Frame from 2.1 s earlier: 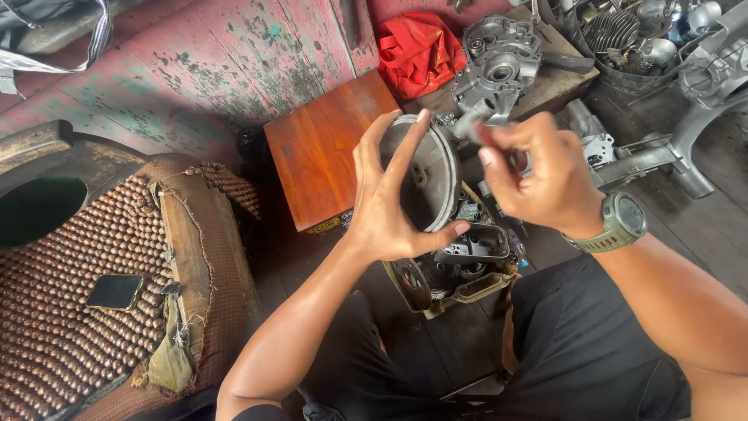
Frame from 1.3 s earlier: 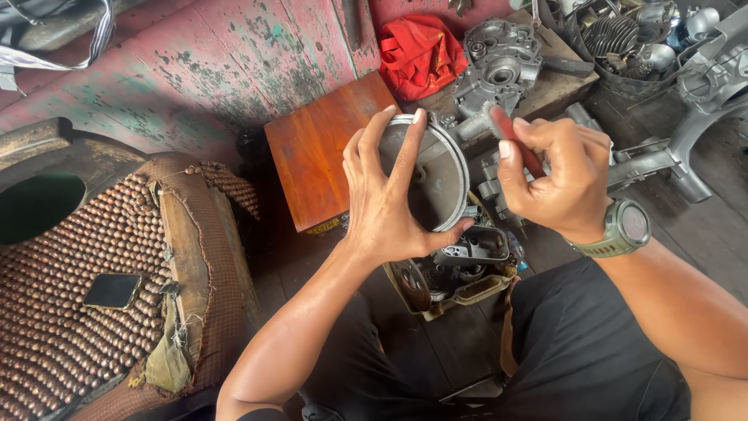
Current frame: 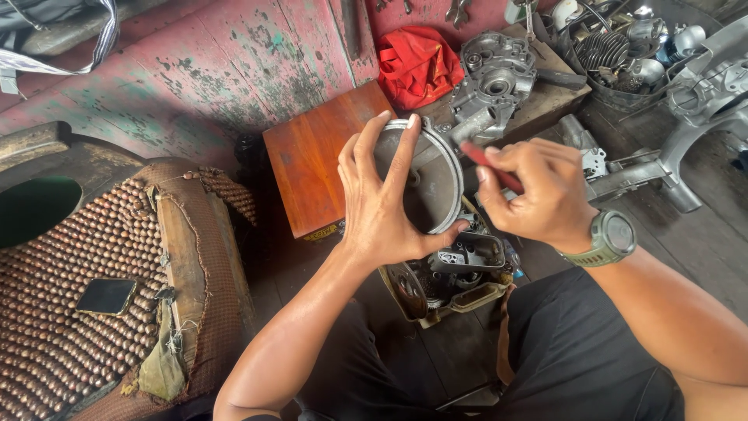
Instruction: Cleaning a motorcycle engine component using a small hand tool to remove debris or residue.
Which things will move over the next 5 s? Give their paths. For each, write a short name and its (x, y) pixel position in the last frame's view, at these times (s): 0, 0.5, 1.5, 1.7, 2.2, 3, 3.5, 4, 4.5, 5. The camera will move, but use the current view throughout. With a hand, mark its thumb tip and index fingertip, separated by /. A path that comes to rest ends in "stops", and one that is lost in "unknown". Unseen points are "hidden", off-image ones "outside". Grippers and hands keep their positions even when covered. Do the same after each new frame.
thin red scraping tool: (491, 165) (511, 154) (485, 167) (502, 163) (498, 163) (489, 151) (500, 122) (478, 143) (491, 138) (481, 151)
left hand: (468, 224)/(415, 123) (472, 230)/(417, 124) (468, 222)/(419, 127) (465, 219)/(405, 123) (465, 223)/(403, 123) (468, 223)/(404, 121) (469, 226)/(405, 120) (468, 226)/(407, 120) (462, 228)/(413, 124) (448, 224)/(419, 125)
right hand: (483, 166)/(502, 167) (500, 153)/(518, 150) (479, 169)/(493, 167) (498, 165)/(513, 162) (487, 168)/(505, 160) (493, 157)/(500, 155) (506, 128)/(514, 138) (485, 152)/(494, 164) (498, 146)/(502, 147) (491, 155)/(495, 152)

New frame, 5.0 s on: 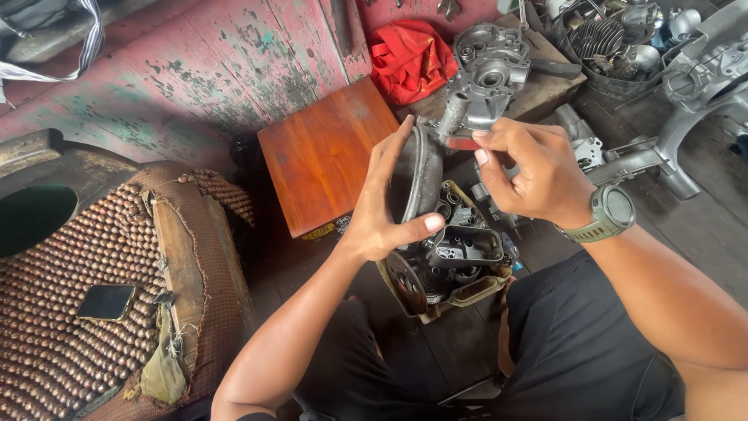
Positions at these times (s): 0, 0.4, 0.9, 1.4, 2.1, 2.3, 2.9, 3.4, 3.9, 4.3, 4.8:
thin red scraping tool: (472, 145) (464, 159) (461, 156) (452, 154) (450, 145) (447, 148) (445, 147) (446, 144) stops
left hand: (440, 221)/(409, 121) (437, 225)/(398, 116) (455, 237)/(409, 119) (444, 231)/(392, 113) (457, 240)/(413, 123) (441, 231)/(393, 114) (440, 232)/(393, 112) (455, 245)/(411, 122) (452, 246)/(410, 122) (448, 241)/(401, 116) (454, 245)/(411, 122)
right hand: (483, 149)/(486, 146) (469, 164)/(472, 161) (465, 160)/(470, 158) (467, 164)/(459, 157) (470, 159)/(455, 139) (473, 162)/(455, 147) (473, 163)/(453, 148) (477, 160)/(446, 136) stops

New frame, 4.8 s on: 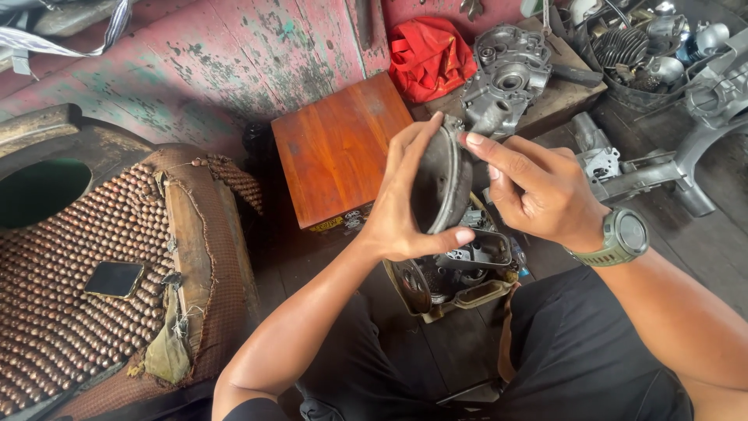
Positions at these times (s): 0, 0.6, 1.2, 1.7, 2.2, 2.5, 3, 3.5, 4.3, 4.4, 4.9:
round grey metal engine cover with pipe: (445, 178) (442, 176) (441, 176) (447, 177) (443, 178) (445, 181) (436, 170) (433, 171) (446, 138) (455, 148) (463, 184)
thin red scraping tool: (466, 140) (464, 140) (467, 141) (466, 140) (468, 144) (467, 143) (468, 143) (465, 142) (477, 85) (483, 95) (506, 151)
left hand: (472, 245)/(437, 118) (469, 240)/(433, 114) (468, 244)/(431, 113) (473, 245)/(437, 116) (467, 251)/(436, 116) (470, 252)/(440, 115) (457, 242)/(422, 107) (453, 240)/(421, 107) (471, 192)/(429, 68) (486, 202)/(437, 82) (492, 234)/(455, 115)
right hand: (501, 163)/(467, 137) (500, 163)/(467, 137) (500, 160)/(467, 133) (501, 160)/(465, 133) (502, 161)/(468, 137) (501, 162)/(468, 140) (503, 158)/(465, 133) (500, 160)/(466, 135) (515, 103)/(486, 83) (519, 113)/(491, 88) (524, 163)/(502, 135)

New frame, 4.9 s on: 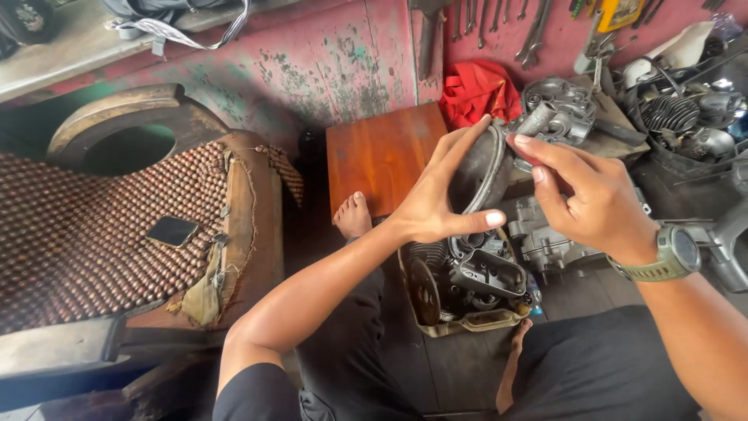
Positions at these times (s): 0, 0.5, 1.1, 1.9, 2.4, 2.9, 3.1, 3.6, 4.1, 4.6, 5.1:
round grey metal engine cover with pipe: (484, 175) (472, 177) (485, 176) (489, 183) (494, 187) (500, 193) (500, 193) (495, 192) (487, 192) (480, 188) (488, 193)
thin red scraping tool: (526, 154) (503, 152) (512, 150) (518, 154) (517, 159) (517, 163) (517, 162) (520, 165) (516, 169) (505, 167) (510, 170)
left hand: (501, 219)/(486, 118) (479, 223)/(475, 128) (493, 219)/(486, 127) (498, 230)/(488, 125) (500, 239)/(492, 129) (505, 248)/(497, 133) (502, 247)/(499, 134) (499, 246)/(496, 134) (491, 245)/(487, 136) (483, 242)/(479, 131) (492, 246)/(485, 133)
right hand: (541, 168)/(524, 139) (530, 173)/(510, 148) (542, 168)/(519, 145) (555, 171)/(527, 152) (554, 176)/(527, 155) (554, 181)/(526, 161) (554, 182)/(527, 161) (556, 183)/(529, 161) (554, 182)/(523, 163) (545, 182)/(514, 163) (547, 183)/(518, 166)

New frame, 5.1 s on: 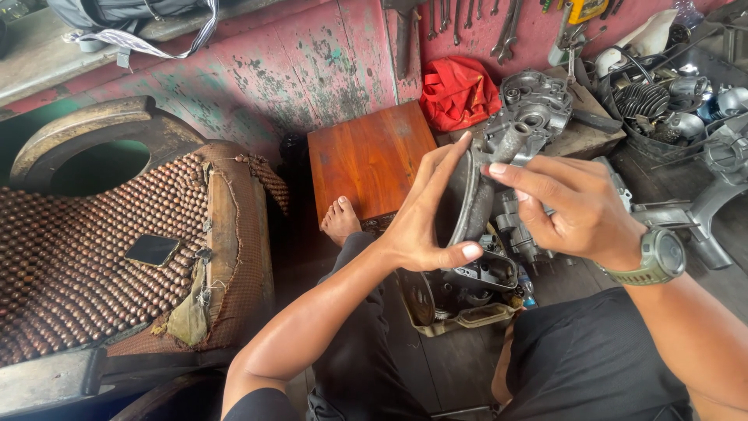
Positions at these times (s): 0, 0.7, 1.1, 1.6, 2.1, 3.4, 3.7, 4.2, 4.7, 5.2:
thin red scraping tool: (490, 173) (495, 169) (487, 176) (484, 178) (491, 172) (499, 179) (500, 176) (507, 178) (545, 159) (548, 161)
left hand: (477, 249)/(464, 138) (481, 249)/(466, 136) (483, 254)/(466, 137) (485, 258)/(465, 137) (481, 254)/(460, 136) (492, 261)/(461, 131) (487, 261)/(453, 132) stops
right hand: (527, 183)/(498, 168) (528, 181)/(501, 164) (524, 187)/(494, 173) (521, 189)/(492, 174) (529, 182)/(500, 167) (513, 183)/(498, 176) (509, 180)/(496, 174) (503, 184)/(491, 179) (518, 168)/(508, 165) (519, 170)/(511, 170)

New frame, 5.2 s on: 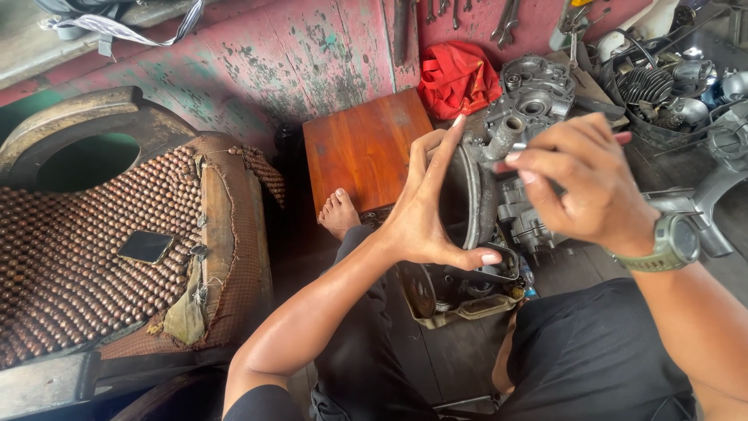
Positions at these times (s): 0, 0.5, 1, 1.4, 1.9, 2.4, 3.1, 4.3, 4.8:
thin red scraping tool: (557, 153) (554, 161) (561, 160) (565, 155) (561, 160) (568, 158) (567, 160) (576, 156) (564, 169)
left hand: (496, 261)/(457, 120) (499, 261)/(458, 120) (501, 259)/(460, 119) (501, 259)/(456, 118) (502, 261)/(458, 120) (504, 262)/(461, 120) (506, 265)/(463, 123) (507, 267)/(467, 124) (507, 270)/(470, 128)
right hand: (527, 163)/(518, 163) (522, 174)/(511, 172) (525, 171)/(517, 170) (531, 166)/(524, 164) (527, 171)/(518, 166) (528, 173)/(522, 165) (532, 173)/(526, 169) (538, 171)/(548, 177) (527, 188)/(535, 186)

